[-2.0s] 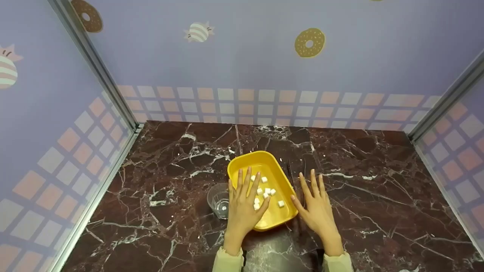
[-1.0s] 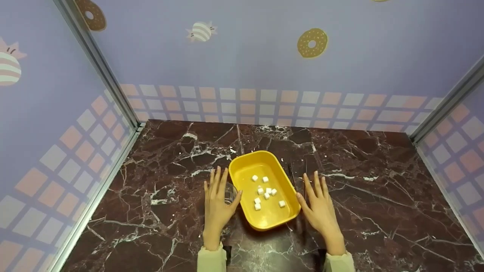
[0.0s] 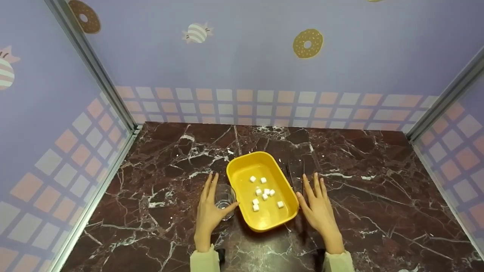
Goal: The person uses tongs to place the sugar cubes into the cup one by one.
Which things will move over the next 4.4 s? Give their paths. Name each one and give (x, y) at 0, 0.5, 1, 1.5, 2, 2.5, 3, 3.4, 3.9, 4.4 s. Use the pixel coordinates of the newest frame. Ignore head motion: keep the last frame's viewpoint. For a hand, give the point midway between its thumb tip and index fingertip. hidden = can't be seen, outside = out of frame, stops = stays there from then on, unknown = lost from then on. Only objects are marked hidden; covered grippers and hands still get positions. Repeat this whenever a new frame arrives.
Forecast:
right hand: (298, 181) (300, 180) (301, 180) (302, 180) (300, 178) (296, 171) (291, 168) (294, 170) (297, 174) (295, 182)

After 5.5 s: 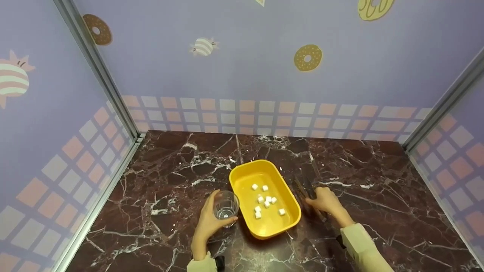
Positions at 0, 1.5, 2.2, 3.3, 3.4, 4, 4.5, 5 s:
metal tongs: (309, 196) (314, 184) (294, 181) (275, 192) (275, 194) (274, 201) stops
right hand: (308, 197) (309, 187) (293, 183) (275, 196) (275, 197) (273, 203) stops

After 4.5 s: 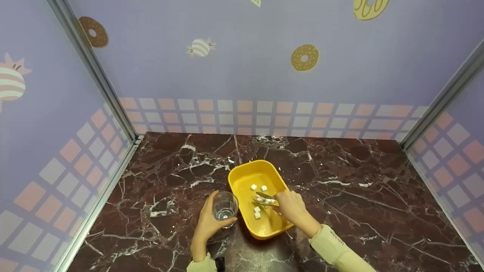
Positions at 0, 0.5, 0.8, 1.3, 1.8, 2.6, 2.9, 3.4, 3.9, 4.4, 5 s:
metal tongs: (272, 202) (272, 202) (272, 201) (273, 193) (268, 189) (246, 196) (242, 202) (241, 204) (250, 188) (265, 176) (267, 179)
white sugar cube: (260, 199) (260, 199) (260, 198) (258, 188) (252, 182) (229, 192) (227, 198) (229, 211) stops
right hand: (272, 202) (272, 202) (273, 202) (272, 193) (268, 187) (247, 196) (244, 202) (243, 204) (252, 188) (265, 176) (264, 177)

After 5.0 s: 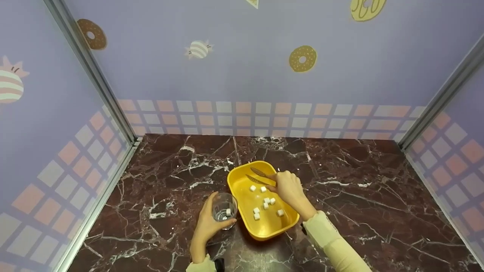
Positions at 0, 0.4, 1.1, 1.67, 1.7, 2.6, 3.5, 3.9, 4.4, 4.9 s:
metal tongs: (266, 180) (265, 185) (263, 189) (262, 188) (262, 188) (266, 187) (262, 178) (252, 182) (243, 198) (240, 205)
white sugar cube: (253, 187) (253, 187) (253, 187) (253, 188) (253, 188) (256, 184) (250, 173) (239, 177) (226, 193) (225, 202)
right hand: (263, 177) (262, 183) (266, 188) (265, 189) (265, 189) (268, 187) (264, 179) (256, 184) (245, 200) (243, 206)

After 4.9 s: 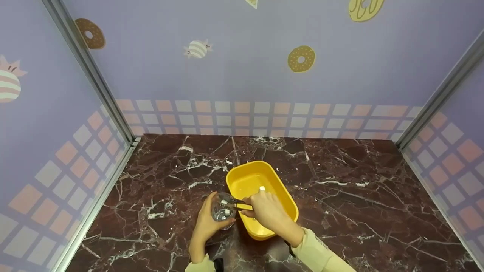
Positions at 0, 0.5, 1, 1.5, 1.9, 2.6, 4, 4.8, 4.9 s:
metal tongs: (239, 205) (241, 199) (252, 187) (264, 180) (269, 182) (272, 188) (271, 190) (271, 185) (270, 184)
white sugar cube: (224, 202) (222, 217) stops
right hand: (242, 206) (246, 201) (255, 190) (265, 181) (268, 183) (274, 187) (273, 190) (271, 185) (269, 184)

